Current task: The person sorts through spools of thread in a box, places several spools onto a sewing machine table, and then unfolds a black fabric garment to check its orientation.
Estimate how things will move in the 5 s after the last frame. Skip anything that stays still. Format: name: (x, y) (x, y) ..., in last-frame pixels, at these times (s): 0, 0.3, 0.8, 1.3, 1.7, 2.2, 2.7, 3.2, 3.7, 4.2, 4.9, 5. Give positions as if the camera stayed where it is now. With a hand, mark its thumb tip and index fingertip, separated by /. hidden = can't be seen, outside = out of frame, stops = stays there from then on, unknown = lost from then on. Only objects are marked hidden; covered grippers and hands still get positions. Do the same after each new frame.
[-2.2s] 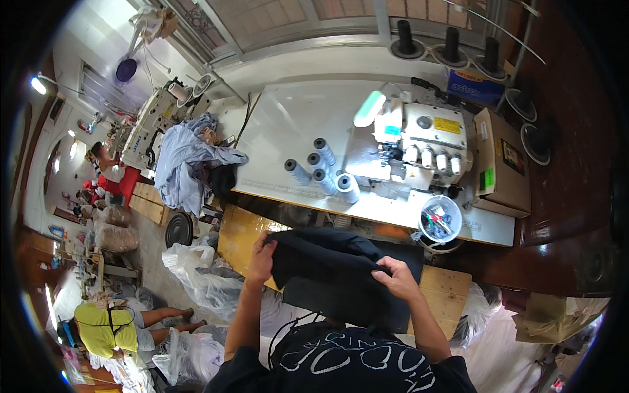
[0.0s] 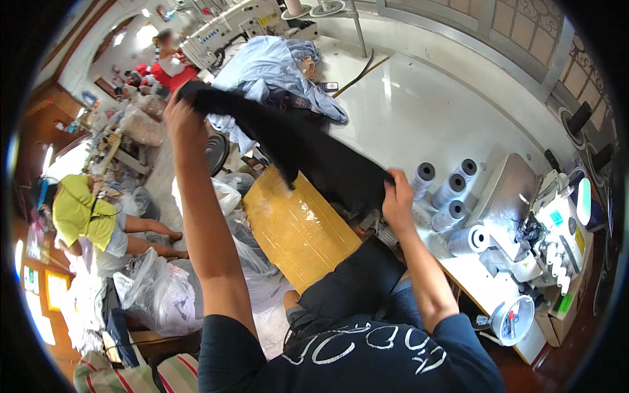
black fabric garment: (300, 147) (301, 248) (363, 276) (341, 266) (439, 297) (390, 378) (404, 277) (405, 258) (405, 241) (421, 239) (476, 249) (489, 244)
bunch of light blue thread spools: (450, 204) (450, 204) (450, 204) (450, 204) (450, 204) (450, 204) (446, 192) (442, 177) (443, 152) (436, 122) stops
left hand: (202, 98)/(202, 88) (144, 249)/(143, 241) (349, 323)/(354, 292) (78, 102)/(87, 81) (135, 13)/(158, 24) (386, 379)/(382, 337) (432, 224)/(399, 190) (431, 206)/(412, 167) (430, 176)/(410, 147) (456, 148)/(451, 140) outside outside
right hand: (392, 187)/(391, 175) (372, 327)/(377, 316) (366, 329)/(369, 312) (433, 269)/(432, 258) (515, 303)/(526, 287) (459, 279)/(482, 257) (443, 238)/(464, 227) (438, 210)/(469, 192) (440, 181)/(470, 158) (420, 211)/(442, 185) (500, 304)/(515, 284) (487, 307)/(498, 302)

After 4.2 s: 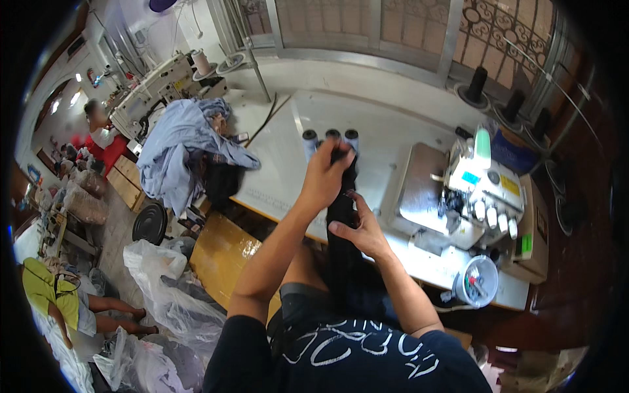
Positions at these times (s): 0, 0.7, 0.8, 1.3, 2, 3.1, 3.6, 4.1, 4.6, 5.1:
black fabric garment: (344, 246) (378, 232) (394, 224) (468, 264) (361, 241) (355, 234) (352, 215) (352, 223) stops
left hand: (347, 156)/(342, 152) (280, 3)/(274, 5) outside (452, 220)/(451, 160) (231, 113)/(231, 117) (341, 209)/(339, 182) (326, 172)/(322, 156) (316, 170)/(312, 153) (315, 175)/(306, 163) (319, 175)/(311, 163)
right hand: (335, 223)/(351, 193) (441, 271)/(449, 248) (434, 280)/(445, 272) (489, 226)/(493, 218) (438, 265)/(434, 262) (410, 258)/(416, 247) (400, 270)/(403, 257) (503, 273)/(526, 274) (500, 280)/(514, 278) (513, 279)/(535, 270)

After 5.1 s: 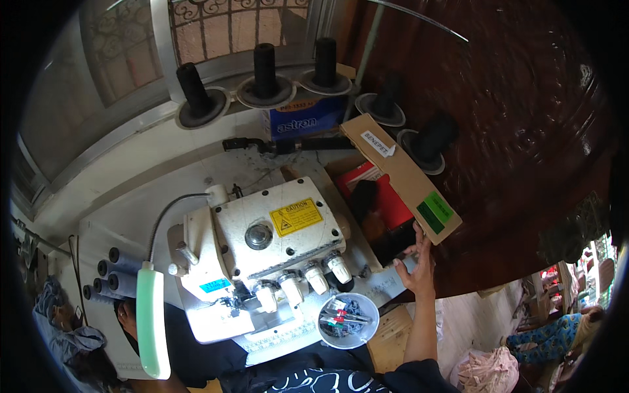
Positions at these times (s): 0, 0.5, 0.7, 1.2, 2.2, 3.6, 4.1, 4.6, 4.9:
brown cardboard box with green sticker: (393, 196) (381, 210) (390, 228) (409, 261) (381, 198) stops
large round bucket with pale rim: (352, 298) (352, 298) (352, 298) (352, 298) (352, 298) (352, 298) (342, 296) (343, 291) (334, 285)
left hand: (141, 311)/(128, 304) (137, 315)/(127, 307) (139, 312)/(127, 304) (138, 311)/(126, 303) (153, 347)/(139, 339) (174, 342)/(162, 336) (166, 341)/(155, 336) (166, 337)/(154, 331) (171, 335)/(158, 328)
right hand: (396, 264)/(418, 233) (388, 274)/(396, 256) (400, 290)/(406, 277) (417, 320)/(418, 306) (399, 338)/(410, 333) (363, 300)/(373, 300) (341, 309)/(344, 314) (344, 307)/(348, 313) (337, 298)/(346, 299)

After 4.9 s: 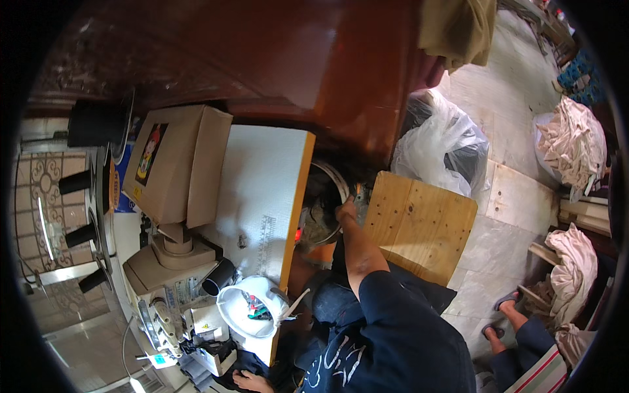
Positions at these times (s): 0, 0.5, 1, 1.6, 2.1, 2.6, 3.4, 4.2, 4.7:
black fabric garment: (246, 365) (246, 365) (246, 365) (246, 365) (246, 365) (246, 365) (247, 379) stops
large round bucket with pale rim: (322, 201) (292, 225) (293, 219) (309, 235) (308, 209) (322, 191) hidden hidden (324, 234)
left hand: (243, 370)/(236, 372) (238, 374)/(233, 375) (232, 374)/(229, 373) (240, 376)/(236, 379) (238, 372)/(233, 372) (243, 370)/(236, 370) (269, 377)/(246, 369) (236, 374)/(228, 372) (238, 383)/(235, 381)
right hand: (338, 208)/(350, 197) (318, 227)/(329, 225) (329, 219)/(331, 229) (319, 234)/(331, 222) (319, 232)/(325, 232) (337, 209)/(342, 208) (337, 224)/(332, 215) (319, 284)/(309, 268) (334, 267)/(330, 248)

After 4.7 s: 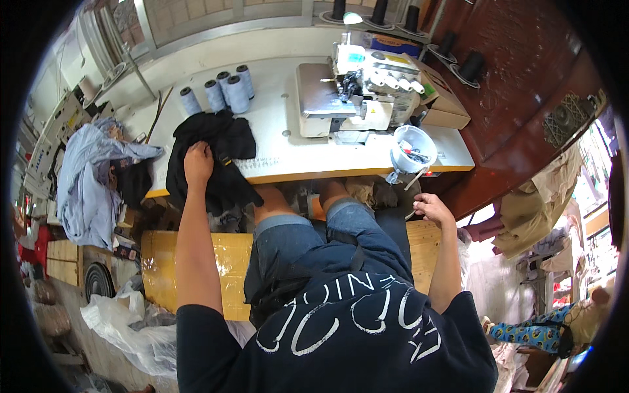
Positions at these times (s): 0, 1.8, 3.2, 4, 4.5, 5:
black fabric garment: (214, 157) (241, 129) (250, 147) stops
brown cardboard box with green sticker: (442, 100) (442, 100) (442, 100) (428, 83) stops
left hand: (206, 147)/(205, 145) (149, 98)/(143, 100) (208, 151)/(196, 142) stops
right hand: (415, 205)/(414, 200) (345, 112)/(356, 108) unknown

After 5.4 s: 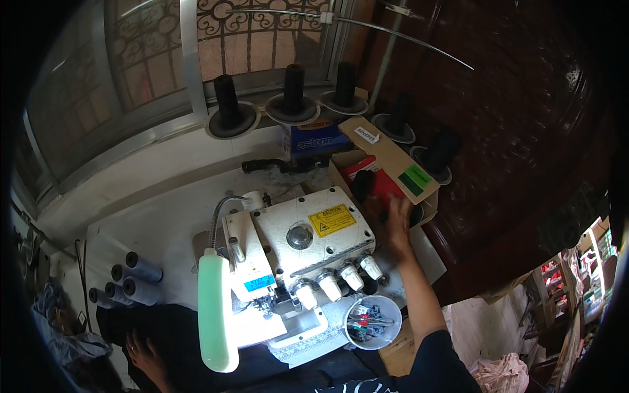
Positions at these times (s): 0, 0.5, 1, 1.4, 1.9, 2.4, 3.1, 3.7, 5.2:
brown cardboard box with green sticker: (385, 177) (385, 182) (385, 182) (385, 182) (385, 182) (396, 186) (379, 186) (424, 250) (425, 255)
right hand: (377, 208)/(394, 194) (390, 172)/(393, 159) (379, 171)/(381, 159) (371, 175)/(373, 164) (371, 193)/(372, 181) (391, 212)/(402, 200) (401, 217)/(407, 219) (453, 282)/(449, 279) (408, 276)/(418, 259)

